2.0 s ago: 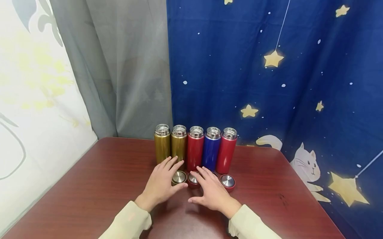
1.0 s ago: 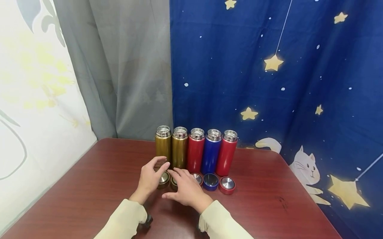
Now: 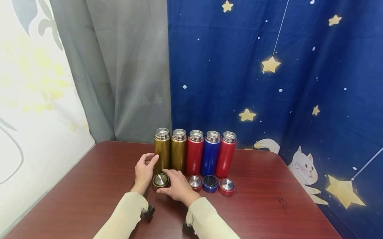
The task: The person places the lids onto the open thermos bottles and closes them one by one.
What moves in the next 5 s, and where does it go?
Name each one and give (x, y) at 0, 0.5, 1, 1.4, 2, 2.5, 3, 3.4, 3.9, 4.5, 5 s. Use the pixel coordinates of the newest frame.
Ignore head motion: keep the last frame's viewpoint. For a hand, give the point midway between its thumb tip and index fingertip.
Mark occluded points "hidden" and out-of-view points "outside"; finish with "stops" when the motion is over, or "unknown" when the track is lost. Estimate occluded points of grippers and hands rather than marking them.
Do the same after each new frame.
gold thermos bottle: (162, 151) (162, 151) (162, 151) (162, 151) (159, 154) (157, 156) (158, 158) (158, 160) (159, 162) stops
gold thermos lid: (161, 182) (161, 182) (160, 182) (161, 182) (165, 178) (168, 173) (171, 165) (172, 159) (171, 151) (167, 146) (164, 142)
left hand: (152, 155) (156, 153) (157, 151) (156, 153) (154, 155) (152, 157) (153, 159) (154, 160) (155, 163) stops
right hand: (156, 181) (154, 182) (155, 184) (155, 183) (159, 178) (163, 173) (167, 165) (170, 158) (169, 152) (163, 147) (160, 143)

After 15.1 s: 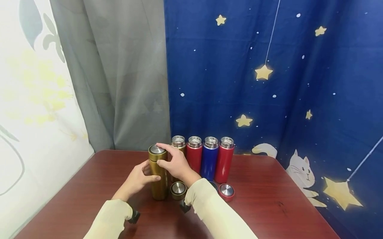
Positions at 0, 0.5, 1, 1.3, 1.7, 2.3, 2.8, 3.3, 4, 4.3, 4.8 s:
right hand: (153, 153) (151, 153) (156, 153) (156, 152) (154, 153) (152, 153) (151, 153) (149, 153) (149, 153) (151, 153) (160, 159)

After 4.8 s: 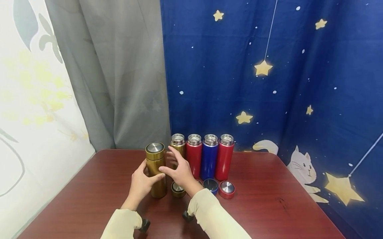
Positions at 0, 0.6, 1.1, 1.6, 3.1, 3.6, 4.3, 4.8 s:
gold thermos bottle: (157, 173) (156, 172) (154, 171) (151, 171) (140, 170) stops
gold thermos lid: (155, 150) (154, 150) (153, 149) (149, 149) (136, 147) stops
left hand: (155, 166) (154, 165) (153, 164) (149, 164) (137, 163) (132, 161) (144, 166) (159, 164)
right hand: (160, 157) (163, 173) (164, 181) (166, 187) (170, 192) stops

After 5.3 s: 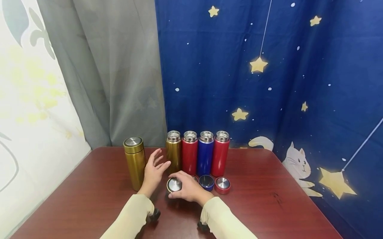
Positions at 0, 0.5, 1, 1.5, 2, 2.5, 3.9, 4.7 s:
gold thermos bottle: (174, 153) (174, 153) (174, 153) (173, 155) (172, 157) (171, 159) (170, 163) (170, 163)
gold thermos lid: (175, 186) (178, 184) (180, 182) (181, 180) (181, 176) (182, 172) (185, 158) (182, 151)
left hand: (161, 155) (164, 157) (169, 158) (168, 159) (167, 161) stops
right hand: (165, 187) (168, 185) (170, 183) (172, 180) (172, 175) (174, 169) (180, 154) (177, 149)

